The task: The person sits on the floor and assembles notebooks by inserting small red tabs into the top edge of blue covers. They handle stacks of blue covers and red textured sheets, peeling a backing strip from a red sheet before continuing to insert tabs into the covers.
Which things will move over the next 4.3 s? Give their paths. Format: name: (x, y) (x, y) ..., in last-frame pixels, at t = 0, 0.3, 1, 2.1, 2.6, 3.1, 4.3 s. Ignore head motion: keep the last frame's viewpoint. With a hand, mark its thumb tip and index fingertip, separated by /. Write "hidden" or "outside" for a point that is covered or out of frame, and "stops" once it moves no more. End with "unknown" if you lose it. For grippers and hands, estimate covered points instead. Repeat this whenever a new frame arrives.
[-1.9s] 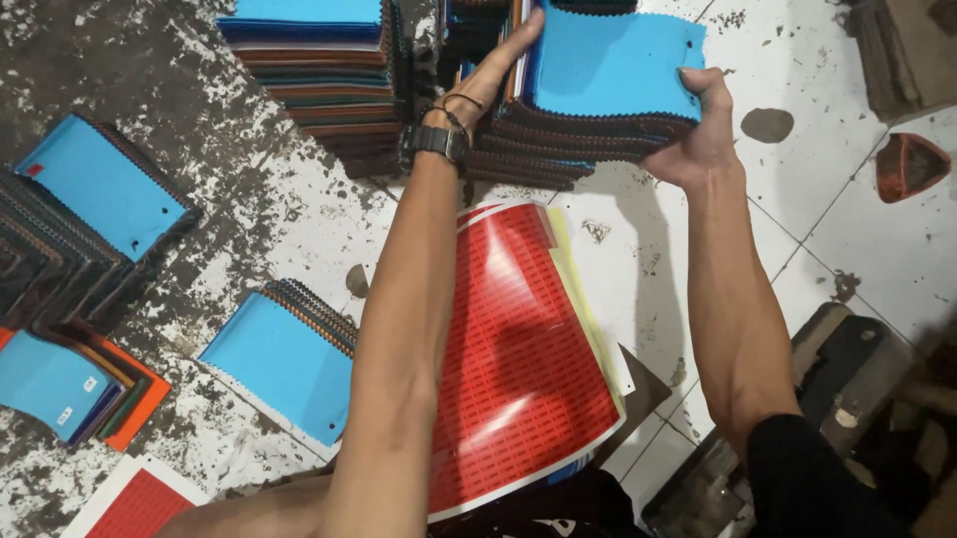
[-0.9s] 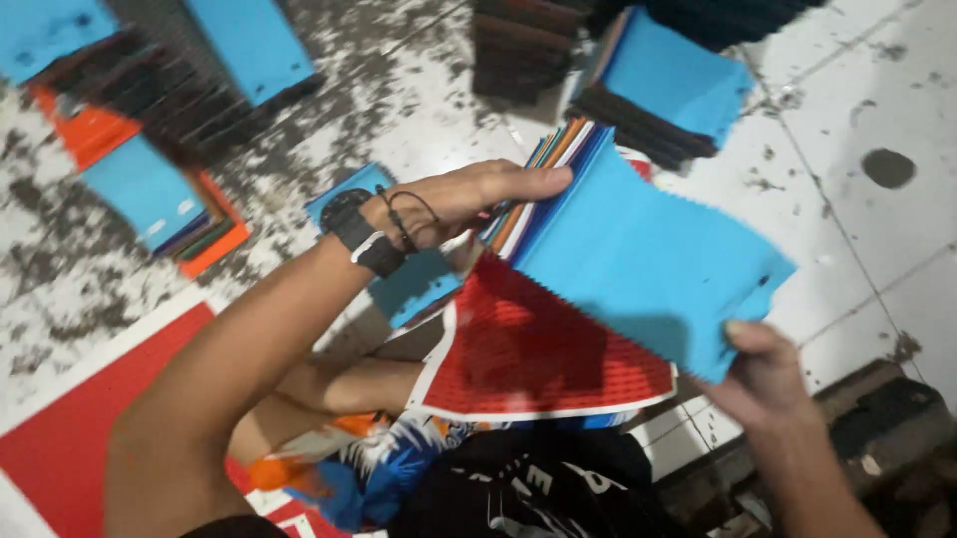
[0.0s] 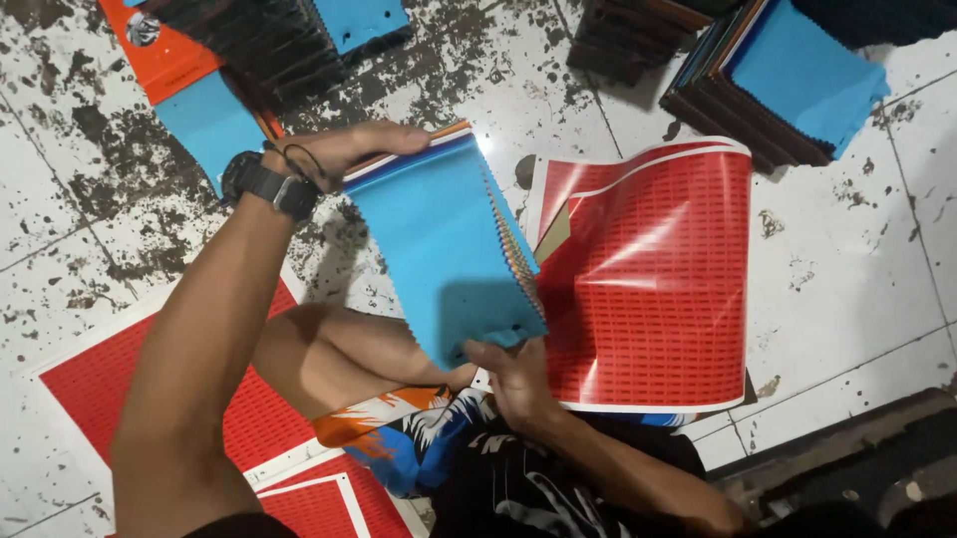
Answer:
stack of blue-topped fabric swatches: (446, 247) (463, 239) (466, 234) (465, 222) (455, 206) (466, 206) (459, 220)
left hand: (426, 135)/(448, 160) (413, 135)/(426, 153) (435, 130)/(439, 119) (361, 185)/(359, 146) (369, 174)/(380, 152) (375, 176)/(378, 158) (648, 388)/(649, 328)
right hand: (464, 344)/(487, 310) (490, 327)/(508, 287) (503, 338)/(507, 284) unknown

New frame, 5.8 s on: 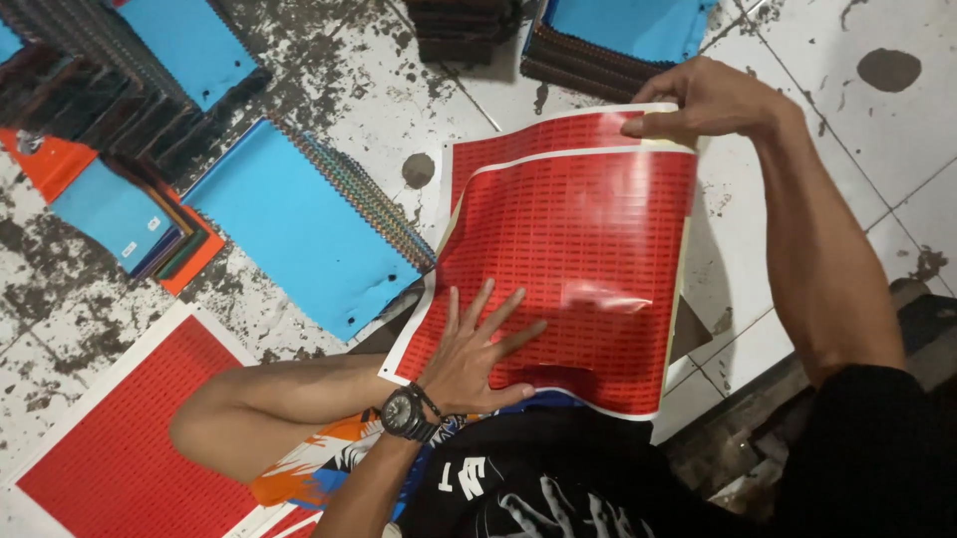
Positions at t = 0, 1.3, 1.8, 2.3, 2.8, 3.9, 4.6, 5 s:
red sticker sheet with exposed yellow backing: (576, 138) hidden (672, 226) (566, 211) (548, 204) (547, 185) stops
glossy red sticker sheet: (561, 276) (596, 334) stops
left hand: (533, 392)/(544, 323) (575, 349)/(590, 279) (504, 306)/(475, 261) (587, 336)/(584, 276) (577, 314)/(566, 251) (571, 291)/(610, 248) (595, 297)/(616, 251) (594, 298)/(616, 249)

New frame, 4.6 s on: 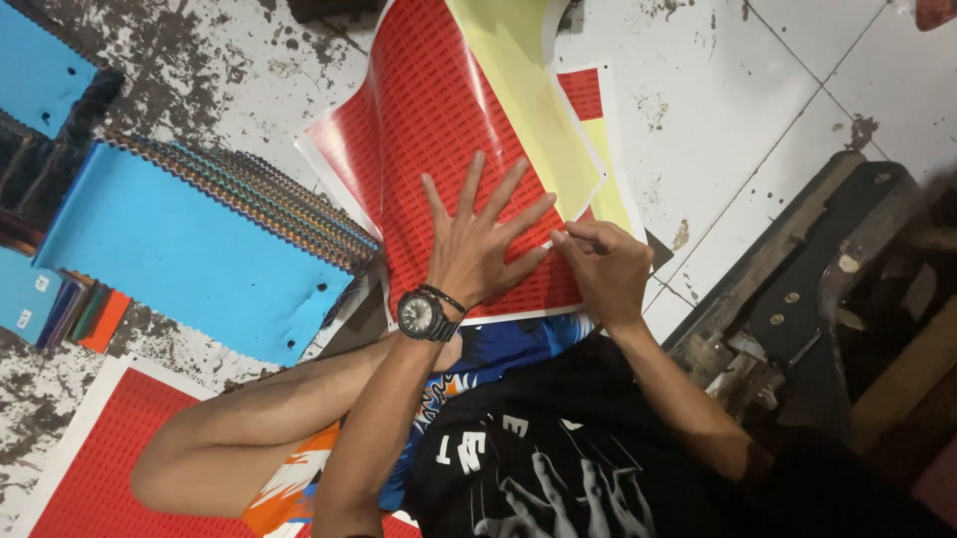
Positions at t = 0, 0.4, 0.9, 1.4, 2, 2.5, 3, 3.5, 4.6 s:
left hand: (546, 249)/(556, 197) (545, 250)/(556, 195) (563, 237)/(554, 229) (539, 252)/(551, 204) (555, 234)/(512, 182) (543, 239)/(527, 184) (542, 240)/(527, 185) (543, 230)/(503, 182) (541, 222)/(518, 171)
right hand: (551, 234)/(566, 223) (559, 227)/(567, 224) (580, 238)/(579, 215) (552, 234)/(568, 226) (570, 238)/(576, 215) (553, 230)/(568, 215) (557, 233)/(567, 226) (558, 225)/(569, 211) (545, 219)/(561, 208)

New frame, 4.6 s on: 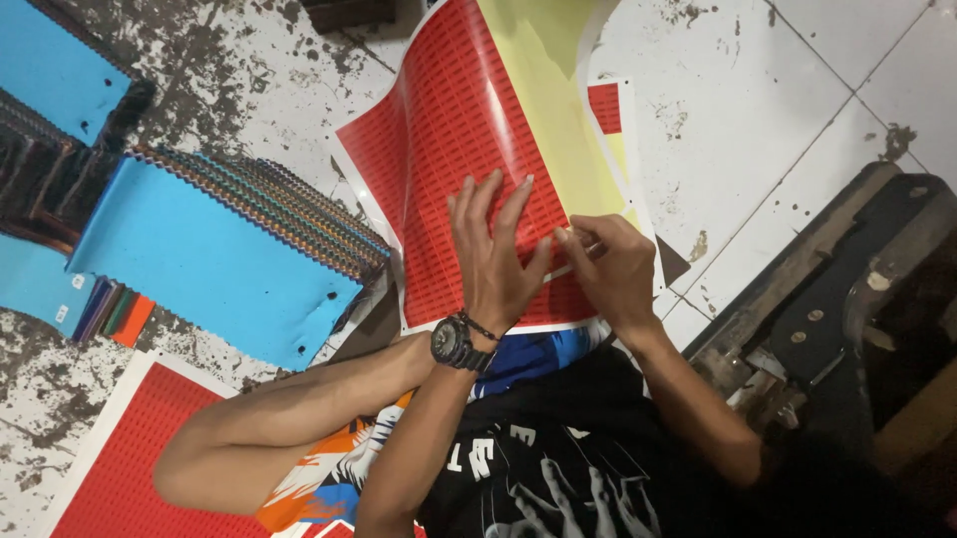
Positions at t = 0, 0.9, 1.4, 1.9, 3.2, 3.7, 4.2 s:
small red sticker tab: hidden hidden hidden hidden (512, 258) (430, 313) (245, 431)
left hand: (549, 235)/(525, 185) (554, 213)/(510, 140) (553, 214)/(511, 133) (552, 196)/(493, 154) (507, 190)/(438, 146) (393, 241)/(342, 195) (163, 376)/(63, 372)
right hand: (553, 232)/(570, 220) (557, 231)/(569, 227) (582, 221)/(584, 228) (553, 254)/(559, 241) (553, 254)/(557, 254) (463, 296)/(462, 270) (290, 380)/(287, 376)

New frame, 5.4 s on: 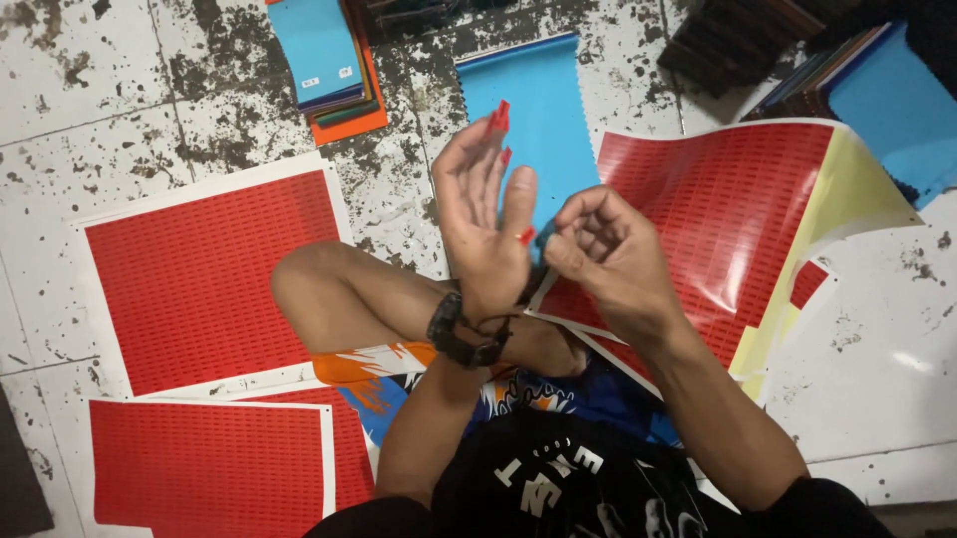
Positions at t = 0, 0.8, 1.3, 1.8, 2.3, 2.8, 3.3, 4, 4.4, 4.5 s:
small red sticker tab: (499, 118) (479, 124) (475, 86) (478, 76) hidden hidden hidden hidden hidden hidden
small red sticker tab: (504, 108) (429, 75) hidden hidden hidden (439, 75) (477, 87) (473, 92) (478, 74) (477, 74)
small red sticker tab: (526, 235) (442, 177) hidden hidden hidden (431, 139) (456, 144) hidden hidden hidden
left hand: (529, 177)/(486, 129) (443, 123)/(475, 118) (435, 132)/(457, 105) (431, 113)/(476, 67) (436, 109)/(478, 71) (414, 107)/(396, 39) (444, 111)/(434, 41) (440, 118)/(438, 60) (428, 119)/(449, 87) (430, 116)/(457, 92)
right hand: (545, 233)/(557, 213) (496, 120)/(499, 122) (489, 81)/(495, 83) (494, 70)/(500, 75) (495, 65)/(490, 36) (512, 110)/(509, 98) (498, 97)/(498, 98) (487, 93)/(487, 96) (492, 77)/(494, 83) (493, 75)/(494, 80)

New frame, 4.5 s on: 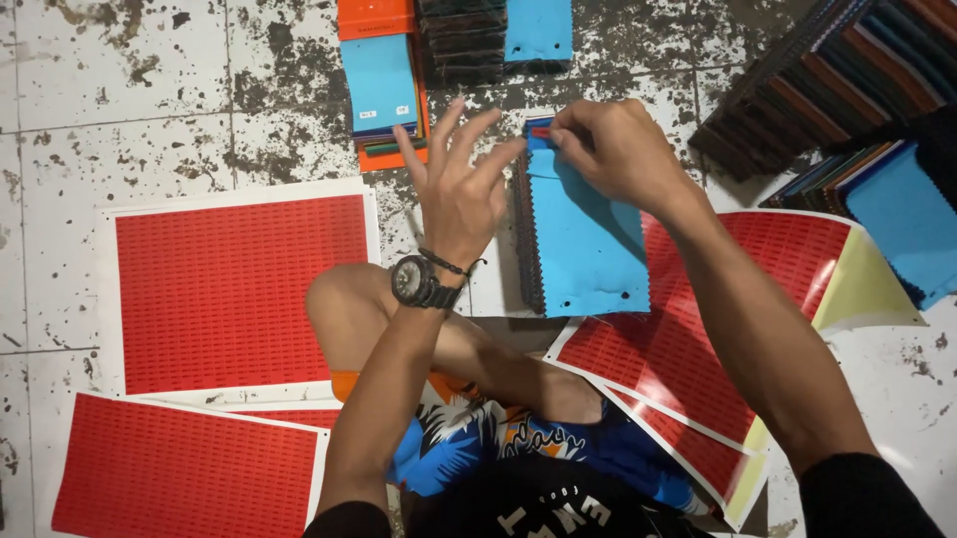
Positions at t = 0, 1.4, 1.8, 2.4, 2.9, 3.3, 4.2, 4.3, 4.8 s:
small red sticker tab: hidden (511, 135) (537, 152) (543, 131) (551, 128) (541, 128) hidden hidden hidden
small red sticker tab: hidden hidden hidden hidden hidden hidden (546, 150) (548, 137) (544, 128)
left hand: (489, 162)/(521, 146) (477, 153)/(477, 91) (503, 172)/(512, 90) (497, 165)/(521, 142) (500, 156)/(537, 126) (480, 154)/(512, 112) (506, 148)/(514, 95) (496, 148)/(510, 105) (493, 155)/(538, 129)
right hand: (556, 135)/(553, 139) (568, 165)/(567, 158) (560, 160)/(554, 158) (558, 137)/(558, 142) (563, 134)/(566, 142) (564, 109)/(571, 118) (561, 157)/(559, 159) (561, 146)/(560, 151) (562, 133)/(561, 138)

